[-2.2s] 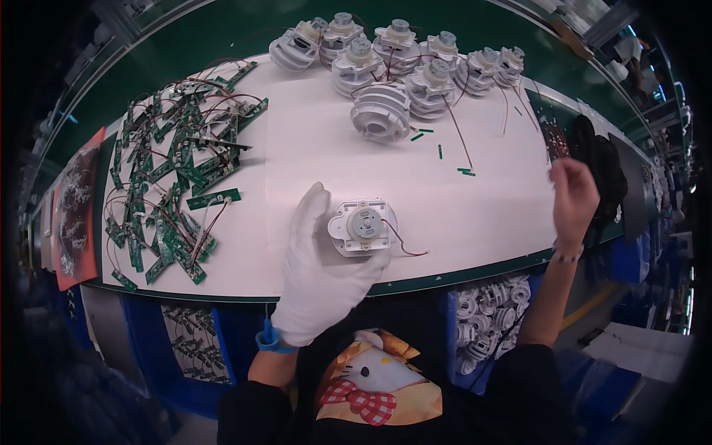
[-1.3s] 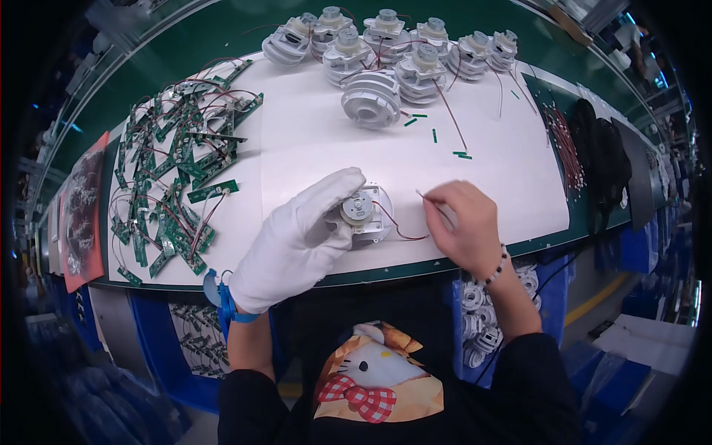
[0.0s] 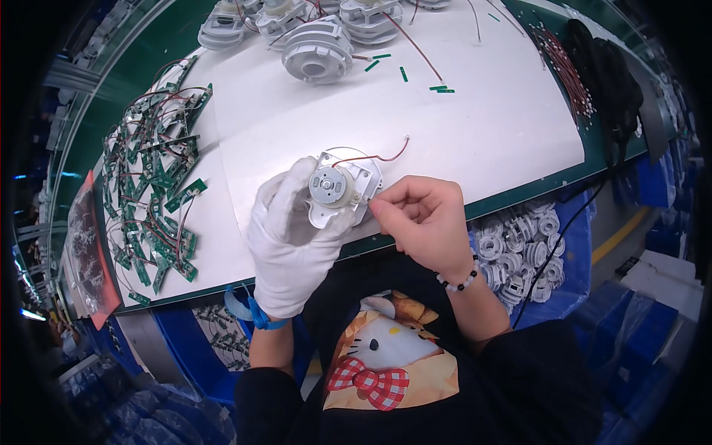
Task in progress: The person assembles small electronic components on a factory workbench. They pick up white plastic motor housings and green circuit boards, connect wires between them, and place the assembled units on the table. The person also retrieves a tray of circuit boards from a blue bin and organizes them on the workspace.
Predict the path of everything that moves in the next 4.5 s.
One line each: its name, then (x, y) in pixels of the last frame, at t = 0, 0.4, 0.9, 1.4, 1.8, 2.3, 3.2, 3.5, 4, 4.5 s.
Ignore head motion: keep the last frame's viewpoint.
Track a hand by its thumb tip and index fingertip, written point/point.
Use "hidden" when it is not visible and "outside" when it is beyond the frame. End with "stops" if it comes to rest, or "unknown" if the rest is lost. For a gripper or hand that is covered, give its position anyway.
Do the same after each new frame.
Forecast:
white plastic motor housing: (339, 187) (343, 189) (359, 179) stops
wired pair of green circuit boards: (186, 196) (186, 196) (186, 196) (207, 231) (262, 191) (260, 211) (280, 228) (300, 222) (306, 217) (312, 234)
red and black connector wire: (370, 201) (368, 204) (409, 188) (424, 198) (418, 208) (405, 223) (391, 226) (398, 240) (411, 244) (419, 250)
left hand: (346, 212)/(307, 160) (353, 216)/(316, 161) (271, 202)/(236, 168) (164, 189)/(160, 178) (213, 167)/(202, 142) (279, 240)/(267, 229) (314, 271)/(308, 270) (321, 284)/(315, 280) (325, 280)/(323, 274) (330, 291)/(325, 281)
right hand: (374, 208)/(374, 212) (375, 210)/(372, 215) (417, 204)/(408, 187) (436, 235)/(424, 224) (428, 251)/(414, 245) (372, 288)/(374, 282) (351, 247)/(352, 244) (362, 258)/(356, 258) (359, 265)/(364, 255) (376, 275)/(352, 242)

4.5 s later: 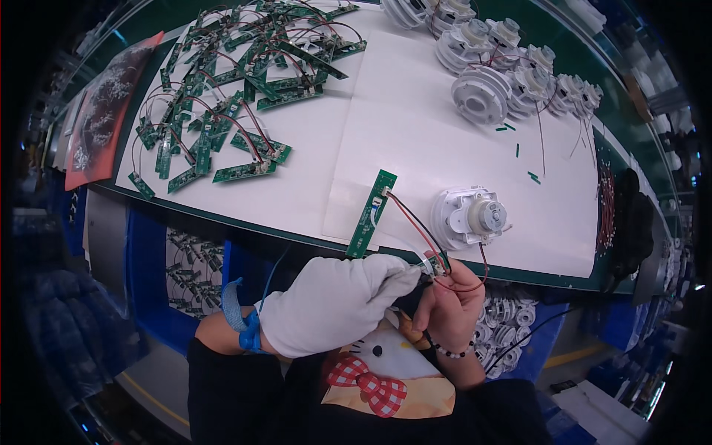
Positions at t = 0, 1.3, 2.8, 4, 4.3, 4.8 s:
wired pair of green circuit boards: (395, 228) (377, 227) (386, 228) (386, 257) (389, 253) (394, 259)
red and black connector wire: (478, 284) hidden (434, 273) (454, 284) hidden hidden
left hand: (397, 285)/(395, 275) (409, 275)/(402, 269) (382, 263)/(366, 270) (391, 297)/(408, 254) (395, 294)/(414, 251) (398, 294)/(421, 260)
right hand: (432, 289)/(425, 253) (525, 198)/(503, 189) (568, 214)/(568, 197) (469, 262)/(479, 248) (471, 272)/(484, 263) (477, 269)/(487, 260)

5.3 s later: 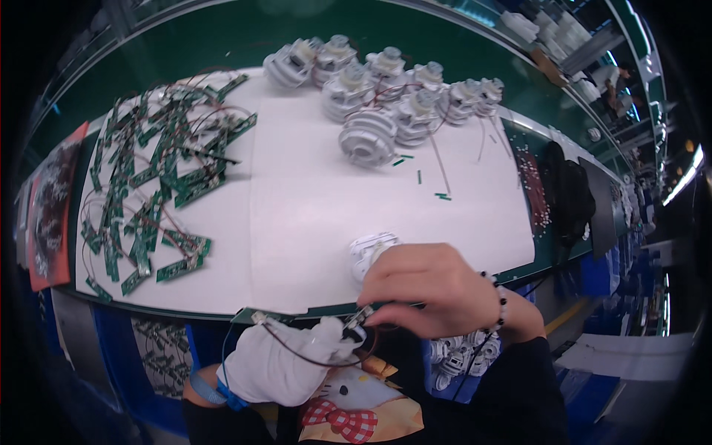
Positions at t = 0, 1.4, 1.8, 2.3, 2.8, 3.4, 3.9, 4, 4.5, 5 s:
white plastic motor housing: (368, 137) (367, 137) (316, 175) (306, 247) (313, 252) (316, 244) (352, 242) stops
wired pair of green circuit boards: (306, 328) (448, 234) stops
wired pair of green circuit boards: (184, 261) (184, 261) (184, 261) (184, 261) (184, 261) (184, 261) (184, 261) (184, 261) (181, 260) (161, 259)
red and black connector wire: hidden hidden hidden hidden (400, 268) (392, 212) (408, 197) stops
left hand: (325, 343)/(336, 318) (369, 141)/(374, 98) (311, 174)/(302, 127) (320, 289)/(326, 260) (269, 276)/(254, 262) (326, 263)/(311, 203) (268, 273)/(246, 215) (186, 260)/(177, 241) (187, 279)/(175, 270) (152, 237)/(152, 254)
right hand: (374, 322)/(365, 300) (525, 224)/(538, 191) (531, 202)/(534, 201) (559, 192)/(560, 192) (423, 277)/(419, 270) (409, 228)/(411, 226) (353, 300)/(361, 296) (363, 285)/(380, 279) (379, 269)/(388, 258) (364, 285)/(370, 286)

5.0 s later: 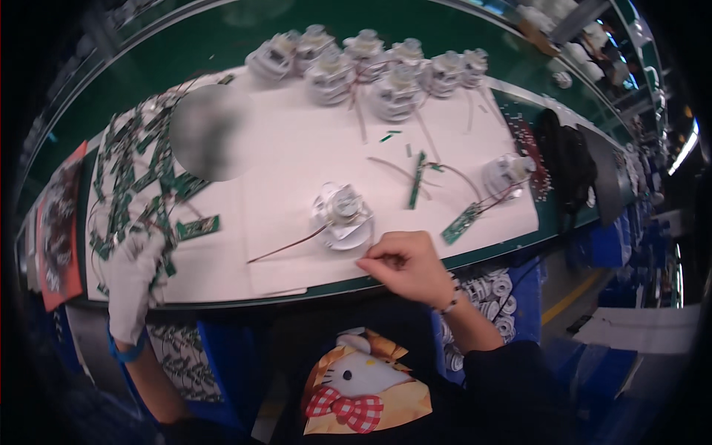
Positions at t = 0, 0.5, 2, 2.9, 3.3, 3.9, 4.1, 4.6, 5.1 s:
wired pair of green circuit boards: (165, 256) (106, 336) (311, 316) (322, 327) (324, 337) (255, 303) (241, 288) (245, 266) (267, 267)
left hand: (154, 235)/(156, 252) (118, 358)/(131, 278) (336, 340)/(327, 310) (342, 351)/(334, 313) (351, 370)/(347, 331) (271, 324)/(274, 305) (257, 303)/(257, 290) (263, 278)/(258, 264) (284, 280)/(281, 269)
right hand: (363, 262)/(369, 262) (364, 307)/(363, 305) (352, 296)/(350, 287) (352, 312)/(355, 293) (359, 333)/(371, 308) (312, 281)/(290, 263) (293, 241)/(275, 205) (319, 262)/(305, 247) (318, 297)/(304, 290)

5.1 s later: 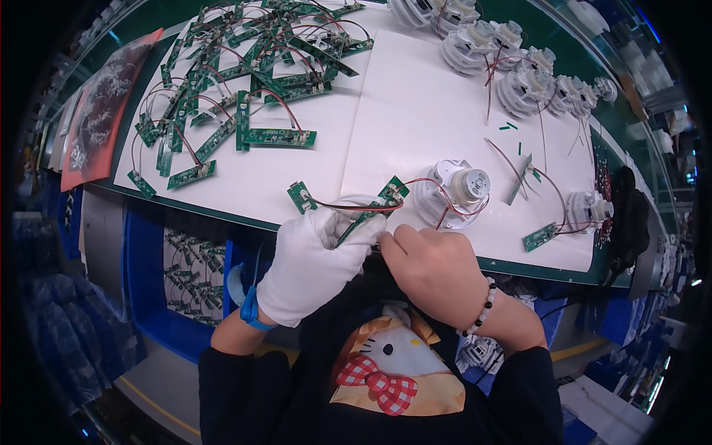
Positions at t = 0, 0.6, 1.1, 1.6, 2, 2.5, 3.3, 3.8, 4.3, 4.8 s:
white plastic motor housing: (454, 192) (454, 192) (454, 192) (454, 192) (454, 192) (454, 192) (454, 192) (494, 186) (507, 182) (507, 182)
white plastic motor housing: (605, 89) (605, 89) (605, 89) (605, 89) (605, 89) (605, 89) (605, 89) (605, 89) (605, 89) (513, 7)
wired pair of green circuit boards: (354, 207) (350, 221) (360, 221) (370, 210) (387, 234) (387, 243) (356, 204) (406, 173) (454, 165) (451, 171)
left hand: (372, 227)/(367, 214) (377, 244)/(379, 222) (373, 236)/(375, 230) (390, 226)/(390, 225) (393, 256)/(397, 252) (396, 276)/(403, 257) (369, 210)/(369, 206) (438, 180)/(434, 178) (470, 135)/(473, 124) (449, 178)/(468, 158)
right hand: (396, 257)/(386, 244) (415, 236)/(422, 237) (431, 258)/(426, 240) (455, 260)/(469, 243) (426, 266)/(409, 228) (428, 270)/(409, 241) (445, 259)/(514, 197) (459, 208)/(524, 160) (579, 52)/(575, 45) (518, 28)/(508, 7)

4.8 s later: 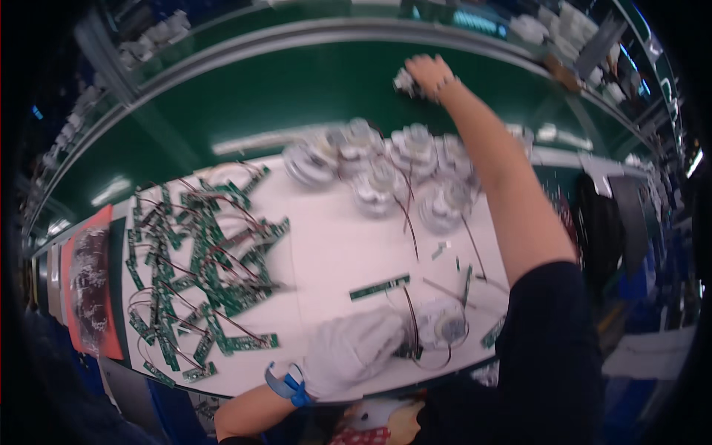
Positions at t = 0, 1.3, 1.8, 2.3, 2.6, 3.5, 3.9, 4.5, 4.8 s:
white plastic motor housing: (408, 81) (299, 327) (310, 322) (314, 323) (322, 335) (332, 345) stops
wired pair of green circuit boards: (476, 303) (476, 303) (480, 296) (492, 306) (495, 305) (513, 311) (509, 315) (516, 313) (528, 303)
red and black connector wire: (443, 286) (443, 286) (459, 286) (458, 328) stops
left hand: (388, 339)/(397, 324) (322, 335)/(267, 293) (340, 334)/(284, 294) (343, 336)/(286, 300) (345, 365)/(282, 315) (541, 292)/(501, 291) (530, 296)/(505, 299) (550, 281)/(521, 300) (557, 253)/(533, 269)
right hand: (425, 87)/(408, 67) (453, 262)/(469, 249) (464, 278)/(471, 279) (492, 297)/(487, 296) (496, 299)/(493, 296) (526, 288)/(514, 291) (523, 292)/(502, 305) (526, 289)/(504, 306) (548, 270)/(520, 287)

